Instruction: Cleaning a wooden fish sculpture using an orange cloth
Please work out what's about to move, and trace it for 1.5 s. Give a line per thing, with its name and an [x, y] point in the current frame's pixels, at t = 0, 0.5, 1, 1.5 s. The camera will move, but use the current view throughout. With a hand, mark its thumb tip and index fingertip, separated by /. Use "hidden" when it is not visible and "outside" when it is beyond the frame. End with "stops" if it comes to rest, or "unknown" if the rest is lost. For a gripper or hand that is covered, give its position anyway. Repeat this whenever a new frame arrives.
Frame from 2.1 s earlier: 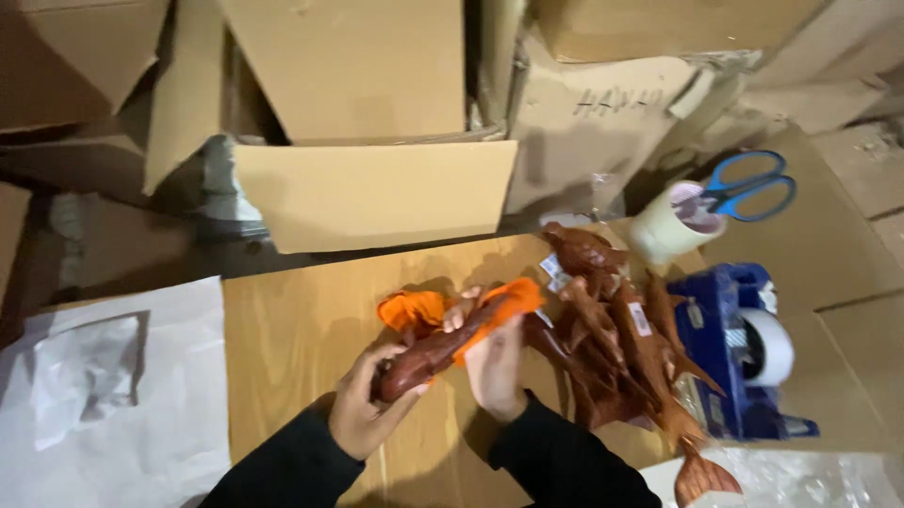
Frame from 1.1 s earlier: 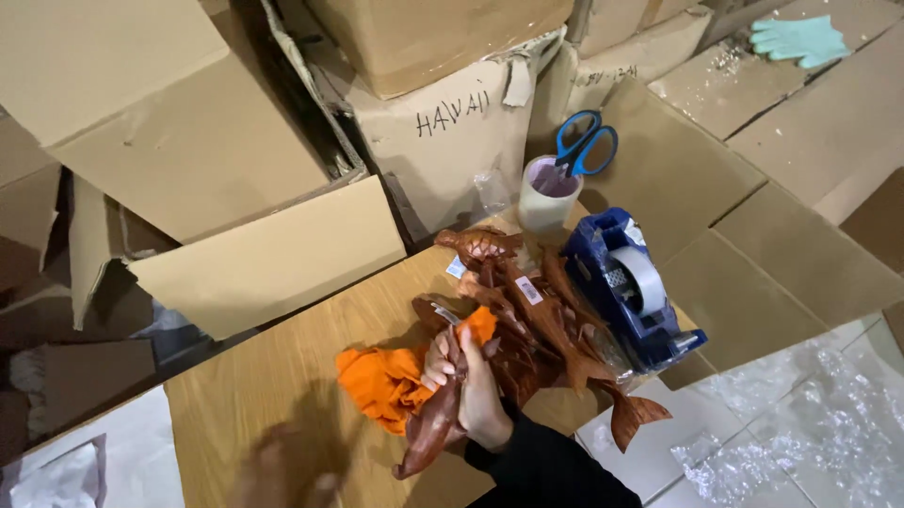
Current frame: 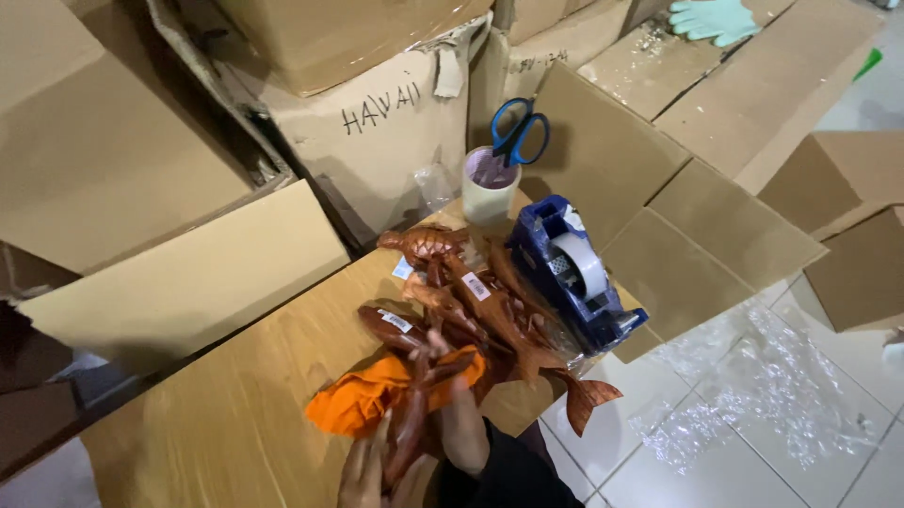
wooden fish sculpture: [411, 418] [406, 415] [412, 420] [373, 432]
orange cloth: [374, 394] [365, 391] [365, 394] [342, 401]
left hand: [422, 457]/[388, 412] [402, 458]/[380, 414] [420, 459]/[383, 416] [387, 471]/[351, 435]
right hand: [468, 371]/[434, 343] [406, 431]/[458, 363] [449, 384]/[456, 350] [407, 388]/[404, 391]

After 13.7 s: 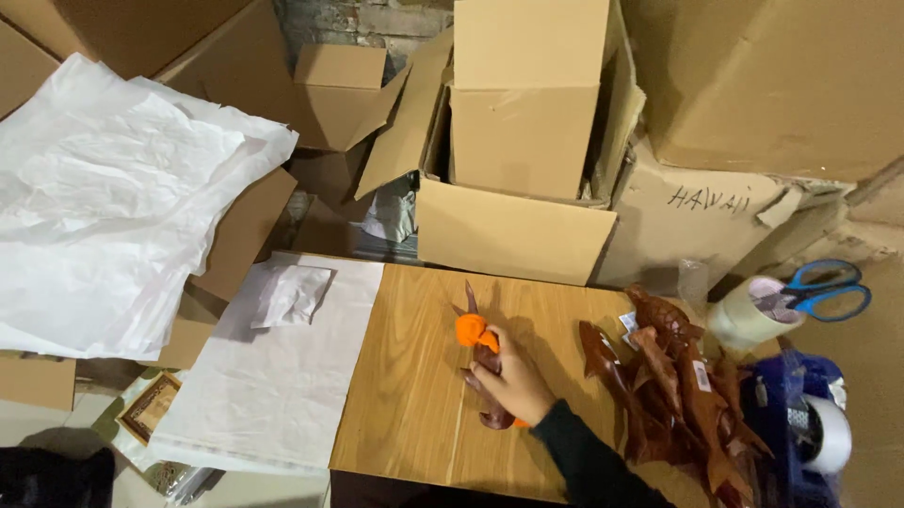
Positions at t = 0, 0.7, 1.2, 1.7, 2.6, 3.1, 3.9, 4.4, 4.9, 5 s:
wooden fish sculpture: [484, 361] [458, 355] [489, 344] [458, 331] [467, 353] [477, 347] [483, 338] stops
orange cloth: [482, 347] [445, 349] [488, 322] [531, 331] [466, 343] [480, 354] [498, 344] [512, 338] [536, 319] [523, 328]
right hand: [473, 364]/[483, 330] [451, 357]/[449, 317] [506, 329]/[502, 315] [561, 310]/[562, 304] [473, 348]/[464, 328] [485, 345]/[479, 336] [508, 320]/[504, 305] [523, 308]/[520, 290] [570, 293]/[569, 284] [556, 301]/[555, 303]

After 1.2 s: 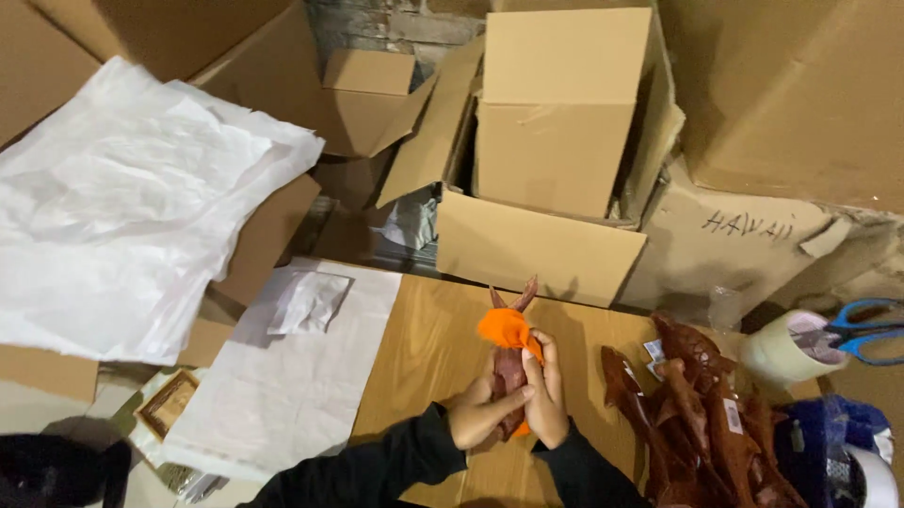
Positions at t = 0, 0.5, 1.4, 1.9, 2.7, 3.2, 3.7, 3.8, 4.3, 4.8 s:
wooden fish sculpture: [510, 367] [478, 347] [487, 373] [497, 368] [503, 359] [504, 356] [510, 355] [506, 355] [505, 355] [506, 363]
orange cloth: [510, 343] [555, 353] [487, 365] [500, 375] [520, 366] [534, 360] [561, 343] [547, 351] [538, 352] [535, 357]
left hand: [528, 387]/[522, 347] [485, 353]/[496, 338] [448, 356]/[498, 349] [503, 397]/[513, 355] [499, 390]/[510, 354] [499, 388]/[511, 350] [499, 395]/[511, 353] [498, 394]/[509, 360] [497, 392]/[509, 361] [503, 402]/[519, 345]
right hand: [529, 352]/[524, 336] [587, 333]/[588, 326] [494, 371]/[485, 349] [505, 366]/[500, 356] [531, 341]/[527, 325] [547, 330]/[544, 311] [598, 317]/[597, 308] [582, 324]/[581, 327] [554, 324]/[544, 326] [549, 327]/[543, 341]

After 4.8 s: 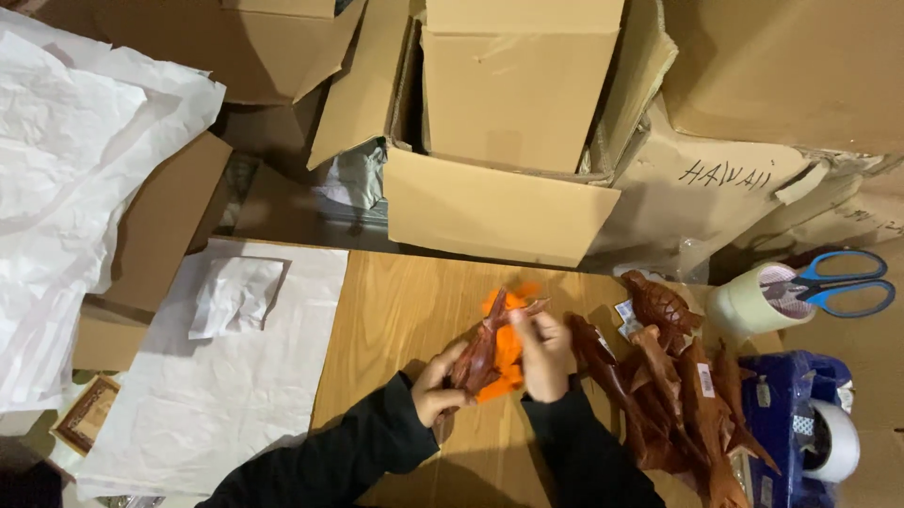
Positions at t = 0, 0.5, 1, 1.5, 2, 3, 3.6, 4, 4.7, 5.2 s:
wooden fish sculpture: [476, 356] [472, 357] [480, 355] [479, 355] [476, 357] [479, 361] [476, 365] [478, 367] [473, 353] [462, 336]
orange cloth: [507, 346] [503, 347] [521, 337] [535, 331] [518, 334] [547, 327] [505, 347] [503, 348] [525, 335] [492, 339]
left hand: [475, 401]/[490, 333] [473, 399]/[485, 328] [475, 402]/[491, 333] [487, 394]/[487, 332] [478, 399]/[475, 355] [478, 408]/[482, 365] [475, 405]/[468, 384] [474, 408]/[476, 377] [479, 396]/[479, 357] [455, 379]/[473, 326]
right hand: [522, 311]/[516, 326] [513, 313]/[509, 317] [543, 302]/[535, 306] [576, 303]/[560, 306] [544, 320]/[536, 312] [596, 299]/[606, 297] [523, 327]/[520, 328] [518, 325]/[521, 329] [566, 296]/[561, 314] [497, 322]/[482, 301]

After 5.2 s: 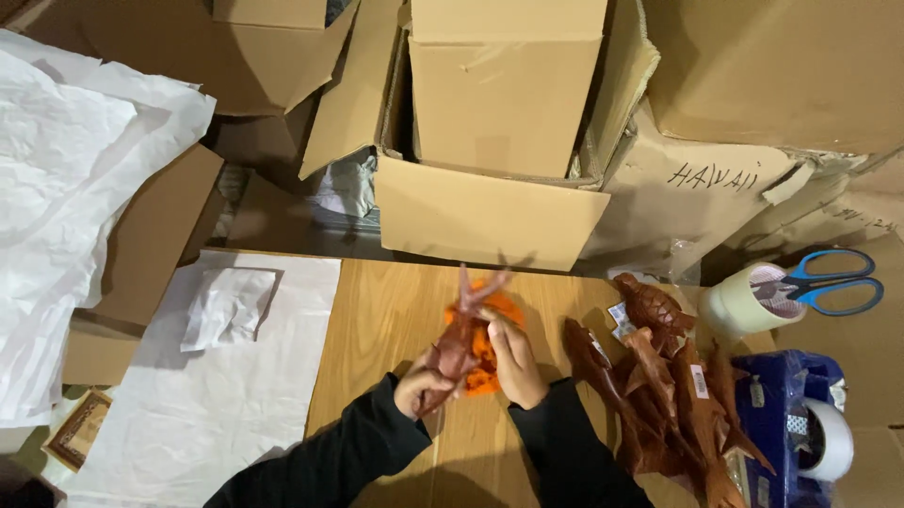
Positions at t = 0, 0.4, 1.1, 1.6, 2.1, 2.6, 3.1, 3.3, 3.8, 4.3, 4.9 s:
wooden fish sculpture: [456, 341] [416, 320] [442, 326] [451, 353] [452, 363] [450, 353] [447, 351] [447, 358] [451, 356] [440, 339] [444, 343]
orange cloth: [486, 343] [476, 335] [500, 357] [474, 344] [464, 343] [478, 333] [484, 326] [480, 331] [497, 323] [481, 334] [480, 343]
left hand: [451, 384]/[467, 331] [428, 353]/[440, 318] [443, 353]/[468, 331] [440, 375]/[472, 375] [434, 378]/[469, 381] [433, 370]/[473, 374] [429, 365]/[477, 347] [426, 375]/[475, 362] [434, 373]/[465, 383] [444, 378]/[453, 354] [429, 374]/[455, 335]
right hand: [491, 326]/[475, 306] [484, 347]/[491, 330] [536, 306]/[528, 323] [489, 349]/[486, 346] [479, 353]/[460, 335] [491, 327]/[473, 320] [511, 326]/[491, 316] [487, 343]/[476, 330] [492, 330]/[480, 320] [451, 367]/[438, 355] [439, 383]/[435, 376]

